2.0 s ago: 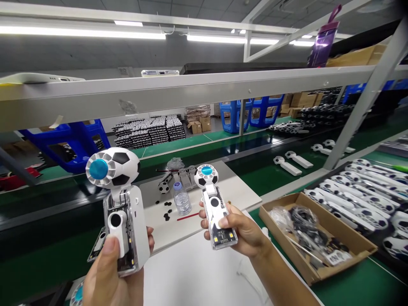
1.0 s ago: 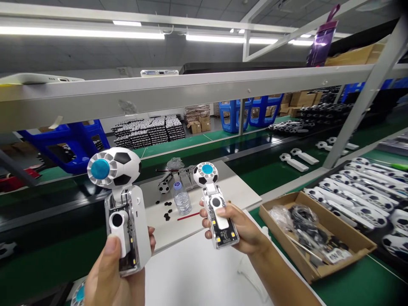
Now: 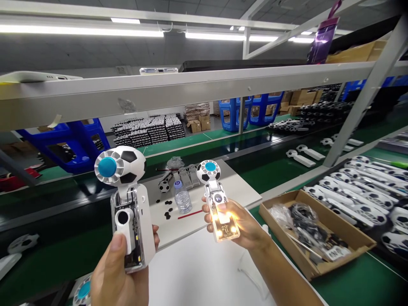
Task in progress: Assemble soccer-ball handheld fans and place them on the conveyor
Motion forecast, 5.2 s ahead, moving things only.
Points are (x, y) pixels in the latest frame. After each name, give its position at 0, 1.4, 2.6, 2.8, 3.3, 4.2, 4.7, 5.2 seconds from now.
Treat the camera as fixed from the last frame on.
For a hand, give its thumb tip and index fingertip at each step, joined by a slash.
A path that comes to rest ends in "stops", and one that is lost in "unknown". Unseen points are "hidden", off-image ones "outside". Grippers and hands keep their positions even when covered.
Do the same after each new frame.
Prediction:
soccer-ball handheld fan: (127, 210) (133, 242) (157, 234) (150, 256) (186, 240) (181, 238) (166, 258) (169, 264)
soccer-ball handheld fan: (217, 201) (214, 206) (209, 214) (218, 221) (223, 216) (205, 224) (194, 236) (194, 221)
left hand: (121, 229)/(135, 230) (150, 232)/(139, 213) (154, 218)/(165, 214) (135, 228)/(155, 224) (178, 217)/(189, 212) (174, 217)/(183, 206) (148, 220)/(166, 228) (141, 224)/(176, 236)
right hand: (217, 208)/(207, 201) (219, 230)/(204, 204) (214, 206)/(206, 205) (225, 200)/(215, 206) (232, 195)/(215, 204) (216, 200)/(202, 202) (206, 223)/(196, 212) (202, 238)/(198, 214)

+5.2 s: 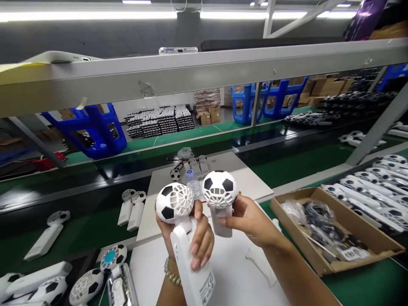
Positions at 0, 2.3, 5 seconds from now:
soccer-ball handheld fan: (187, 242) (196, 236) (233, 245)
soccer-ball handheld fan: (220, 202) (381, 134) (381, 134)
soccer-ball handheld fan: (126, 207) (126, 207) (131, 200)
soccer-ball handheld fan: (136, 211) (136, 211) (144, 204)
left hand: (159, 204)/(194, 218) (173, 214)/(208, 208) (147, 200)/(140, 201)
right hand: (216, 223)/(212, 201) (252, 184)/(260, 183) (256, 178)/(262, 181)

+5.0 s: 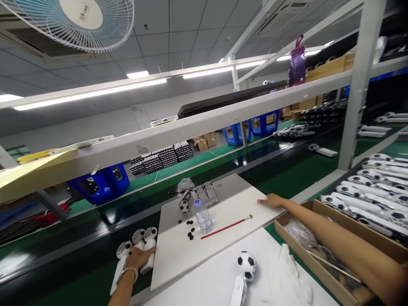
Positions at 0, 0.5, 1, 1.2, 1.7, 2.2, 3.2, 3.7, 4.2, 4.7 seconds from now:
soccer-ball handheld fan: (136, 245) (140, 254) (139, 278) outside outside stops
soccer-ball handheld fan: (149, 248) (145, 253) (144, 278) (160, 305) outside outside outside (197, 270) (194, 279) (203, 276)
soccer-ball handheld fan: (120, 265) (120, 265) (120, 265) (120, 265) (120, 265) (154, 266) (260, 268) (241, 237) (226, 261) (226, 263)
left hand: (152, 242)/(145, 245) (143, 244)/(144, 257) (140, 266)/(145, 277) (154, 297)/(156, 302) (170, 279)/(162, 275) unknown
right hand: (258, 200)/(266, 202) (248, 192)/(258, 193) (240, 193)/(251, 193) (240, 194)/(249, 193) (231, 202)/(233, 194) (263, 243)/(245, 219) (236, 234)/(228, 239) (237, 211)/(221, 219) (222, 232)/(218, 240) (227, 261)/(218, 240)

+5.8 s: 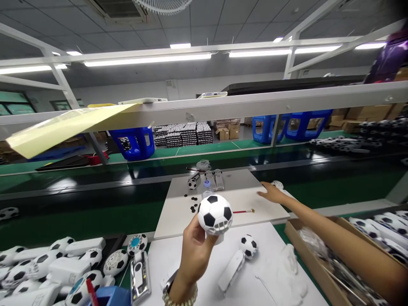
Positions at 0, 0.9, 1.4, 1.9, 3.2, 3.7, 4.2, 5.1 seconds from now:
soccer-ball handheld fan: (237, 262) (237, 262) (237, 262) (237, 262) hidden (246, 254) (240, 252) outside
soccer-ball handheld fan: (187, 262) (187, 262) (193, 247) (189, 223) (245, 246) (269, 187) (293, 193) (313, 206)
soccer-ball handheld fan: (215, 219) (285, 270) (297, 191) (290, 196) (323, 201) stops
soccer-ball handheld fan: (282, 190) (351, 199) stops
left hand: (222, 228)/(217, 210) (272, 279)/(270, 246) (197, 254)/(190, 245) (177, 210)/(194, 202) (241, 237)/(225, 209) (248, 266)/(236, 243) (245, 263)/(241, 253) outside/(231, 285)
right hand: (255, 191)/(254, 186) (296, 244)/(263, 249) (290, 164)/(291, 175) (273, 173)/(280, 181) (275, 299)/(239, 264) (276, 188)/(270, 189) (273, 192)/(272, 188) outside/(224, 299)

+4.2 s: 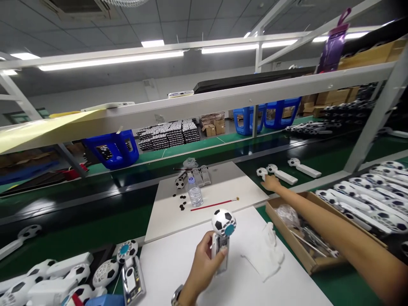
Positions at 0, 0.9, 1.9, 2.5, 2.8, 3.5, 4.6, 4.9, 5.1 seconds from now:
soccer-ball handheld fan: (222, 238) (205, 294) (202, 294) (204, 305) outside outside outside outside outside
soccer-ball handheld fan: (266, 178) (305, 181) stops
small black pentagon patch: hidden hidden hidden (208, 282) outside outside outside outside outside
left hand: (225, 247)/(223, 239) (222, 302)/(213, 268) (209, 303)/(189, 272) outside/(197, 284) outside outside outside outside outside
right hand: (250, 180)/(250, 177) (215, 303)/(197, 279) (212, 288)/(200, 272) (218, 295)/(206, 284) outside outside outside outside outside

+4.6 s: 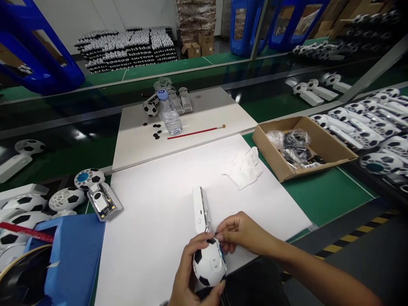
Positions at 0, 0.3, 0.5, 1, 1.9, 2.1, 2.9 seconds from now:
soccer-ball handheld fan: (205, 238) (205, 235) (206, 234) (210, 233) (209, 231) (210, 231) (212, 234)
small black pentagon patch: (217, 235) (225, 228) (229, 256) (230, 260) (226, 265) stops
left hand: (220, 279)/(207, 249) (220, 272)/(212, 244) (223, 272)/(216, 243) (229, 275)/(222, 246) (229, 272)/(222, 251) (226, 269)/(222, 251) (227, 271)/(226, 254)
right hand: (215, 242)/(214, 240) (223, 236)/(228, 234) (227, 258)/(233, 259) (229, 266)/(237, 268) (224, 272)/(238, 269) stops

